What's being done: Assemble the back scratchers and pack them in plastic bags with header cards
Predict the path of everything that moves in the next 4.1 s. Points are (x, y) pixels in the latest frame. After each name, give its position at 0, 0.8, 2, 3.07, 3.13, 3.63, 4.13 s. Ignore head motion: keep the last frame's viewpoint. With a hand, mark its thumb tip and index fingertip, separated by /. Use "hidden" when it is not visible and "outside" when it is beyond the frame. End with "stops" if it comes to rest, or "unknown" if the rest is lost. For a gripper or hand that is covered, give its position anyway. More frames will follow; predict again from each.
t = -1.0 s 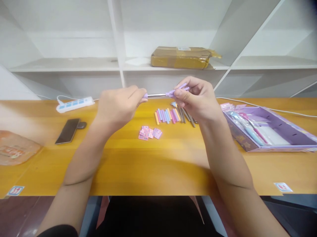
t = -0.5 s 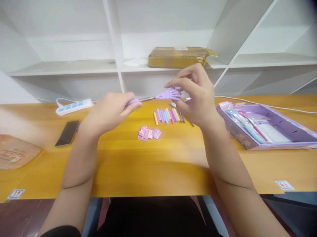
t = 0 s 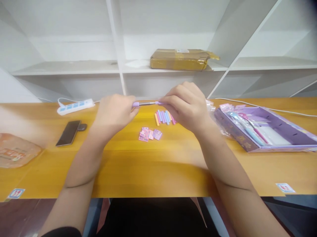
purple telescopic back scratcher: (147, 104) (159, 77) (156, 77) (145, 101) (145, 101) (146, 103) (146, 105)
left hand: (133, 106)/(128, 113) (67, 82)/(69, 91) (79, 86)/(73, 92) (124, 99)/(125, 109) (124, 100)/(125, 110) (122, 103)/(122, 111) unknown
right hand: (162, 100)/(159, 101) (249, 53)/(260, 70) (236, 61)/(244, 71) (168, 94)/(163, 101) (166, 96)/(161, 103) (166, 99)/(162, 105) (165, 99)/(163, 107)

